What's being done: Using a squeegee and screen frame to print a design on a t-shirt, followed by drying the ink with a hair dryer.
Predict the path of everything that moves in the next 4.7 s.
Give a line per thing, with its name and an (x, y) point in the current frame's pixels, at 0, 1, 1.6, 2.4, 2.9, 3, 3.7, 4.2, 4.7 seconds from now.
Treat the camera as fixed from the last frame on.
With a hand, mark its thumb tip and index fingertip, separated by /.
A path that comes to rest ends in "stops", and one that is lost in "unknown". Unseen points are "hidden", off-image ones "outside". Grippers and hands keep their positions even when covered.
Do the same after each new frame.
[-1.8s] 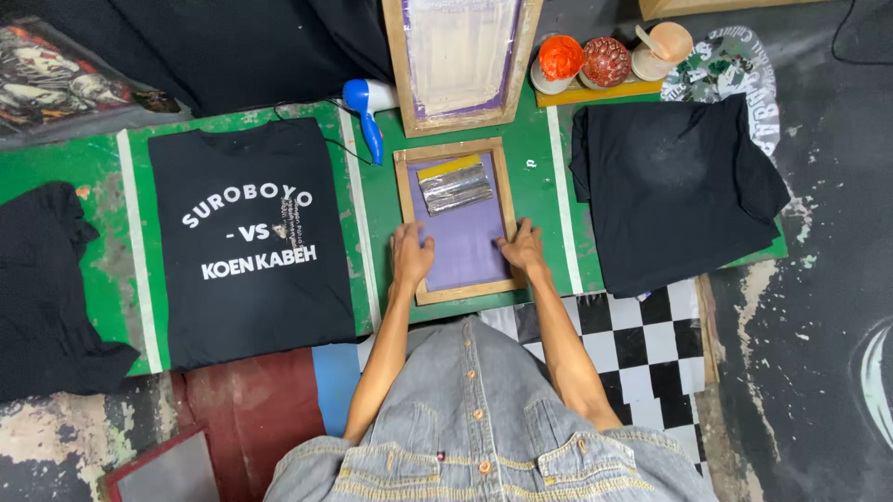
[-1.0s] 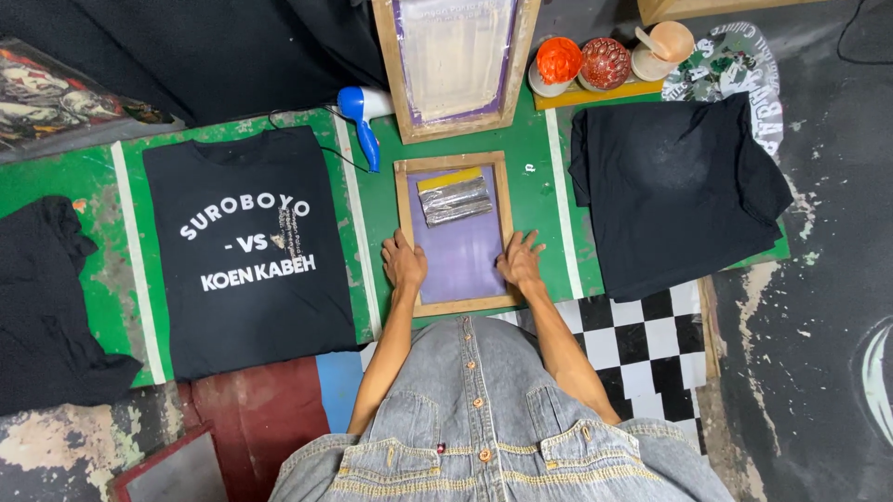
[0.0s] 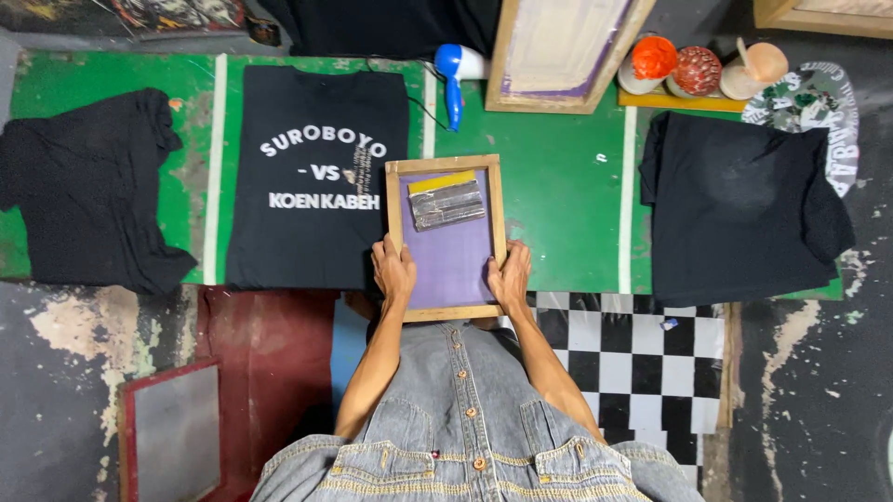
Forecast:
small wooden screen frame with purple mesh: (446, 237) (333, 195) stops
left hand: (405, 247)/(389, 235) (298, 205)/(283, 193) (296, 197)/(283, 185) (299, 198)/(285, 185) (300, 199)/(284, 185) (299, 199)/(285, 185) (293, 194)/(279, 181) (292, 193)/(278, 179) (307, 203)/(283, 172)
right hand: (490, 261)/(503, 247) (369, 218)/(387, 207) (369, 213)/(385, 203) (369, 209)/(383, 202) (369, 208)/(384, 201) (369, 209)/(384, 201) (369, 212)/(384, 204) (370, 212)/(384, 204) (367, 211)/(386, 196)

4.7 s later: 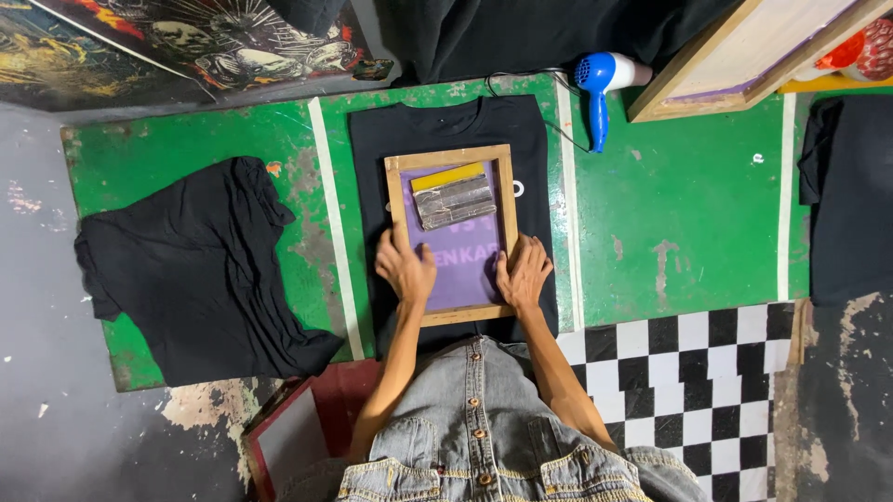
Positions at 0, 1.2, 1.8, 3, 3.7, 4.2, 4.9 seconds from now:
squeegee with yellow blade: (452, 195) (449, 191) (460, 274) (459, 293) (447, 188) (455, 300) (442, 192)
left hand: (425, 249)/(399, 223) (437, 198)/(438, 182) (445, 287)/(443, 278) (446, 300)/(449, 283) (435, 199)/(436, 175) (446, 306)/(448, 283) (434, 204)/(436, 179)

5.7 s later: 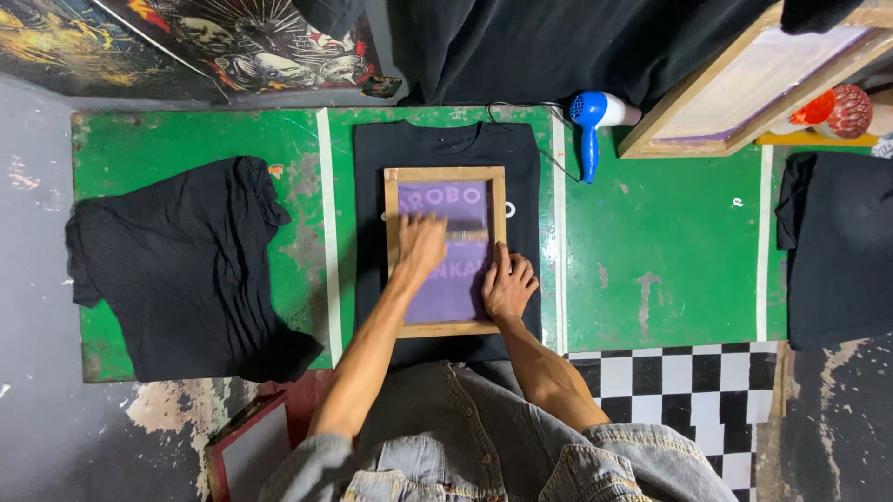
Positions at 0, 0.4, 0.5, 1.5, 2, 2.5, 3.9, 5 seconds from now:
squeegee with yellow blade: (451, 231) (438, 225) (437, 244) (440, 203) (439, 312) (444, 199) (440, 205) (440, 214)
left hand: (444, 242)/(442, 221) (428, 234)/(433, 209) (427, 256)/(432, 231) (427, 219)/(430, 189) (428, 320)/(434, 297) (433, 210)/(436, 200) (431, 216)/(433, 196) (431, 226)/(432, 200)

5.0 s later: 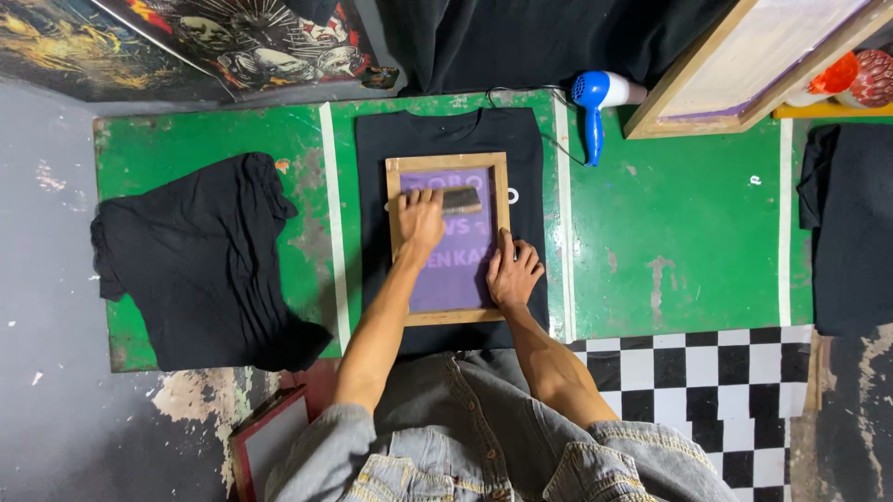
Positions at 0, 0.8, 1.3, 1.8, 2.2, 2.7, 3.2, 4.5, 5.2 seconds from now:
squeegee with yellow blade: (445, 202) (451, 216) (446, 255) (452, 273) (454, 191) (437, 204) stops
left hand: (437, 215)/(438, 189) (443, 227)/(441, 222) (439, 268)/(440, 245) (442, 284)/(441, 277) (446, 211)/(446, 179) (435, 258)/(439, 218) (441, 303)/(433, 286) (425, 328)/(417, 317) (423, 318)/(418, 301)
right hand: (498, 250)/(503, 227) (498, 249)/(504, 227) (498, 250)/(503, 227) (498, 251)/(503, 228) (497, 253)/(503, 230) (494, 250)/(500, 227) (491, 254)/(498, 228) (484, 326)/(483, 305) (476, 321)/(482, 292)

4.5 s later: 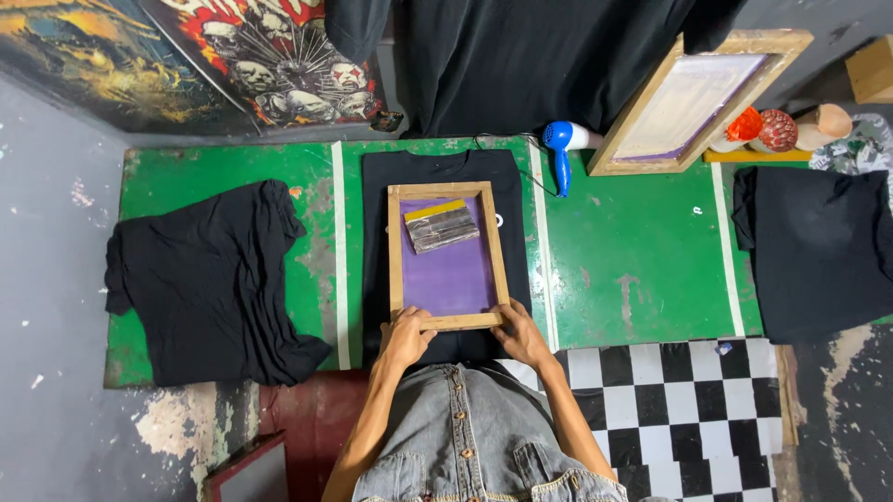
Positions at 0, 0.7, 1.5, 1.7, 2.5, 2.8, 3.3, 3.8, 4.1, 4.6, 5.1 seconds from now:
squeegee with yellow blade: (441, 226) (441, 226) (441, 226) (441, 226) (447, 212) (446, 263) (448, 280) (446, 242) (448, 309) (448, 222) (445, 281)
left hand: (435, 332)/(428, 322) (435, 321)/(429, 307) (435, 337)/(432, 324) (441, 300)/(435, 284) (445, 229)/(446, 208) (446, 285)/(446, 255) (441, 292)/(437, 283) (445, 262)/(446, 233) (445, 329)/(448, 301) (448, 238)/(449, 219) (442, 295)/(448, 272)
right hand: (490, 330)/(488, 310) (484, 319)/(489, 295) (481, 335)/(485, 317) (482, 290)/(505, 269) (495, 272)/(500, 251) stops

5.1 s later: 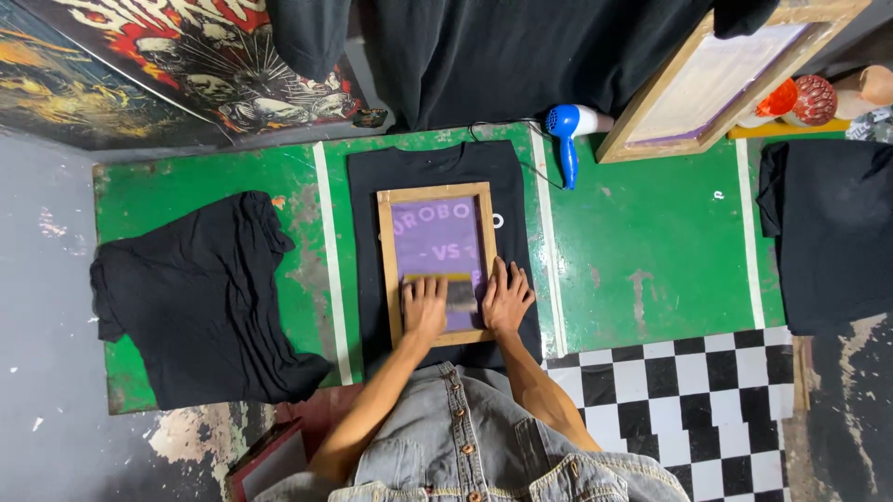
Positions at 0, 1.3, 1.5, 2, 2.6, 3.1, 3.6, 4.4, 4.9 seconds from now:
squeegee with yellow blade: (438, 293) (440, 301) (441, 322) (435, 222) (439, 321) (439, 218) (434, 232) (430, 242) (430, 242)
left hand: (438, 300)/(442, 277) (440, 314)/(439, 289) (441, 336)/(440, 306) (429, 227)/(438, 209) (436, 334)/(441, 307) (440, 229)/(436, 208) (428, 266)/(436, 221) (438, 338)/(427, 318) (434, 336)/(423, 319)
right hand: (492, 277)/(498, 256) (490, 280)/(496, 260) (490, 280)/(495, 259) (491, 279)/(497, 258) (490, 278)/(495, 258) (492, 277)/(498, 256) (490, 279)/(496, 257) (489, 284)/(494, 262) (489, 346)/(496, 313)

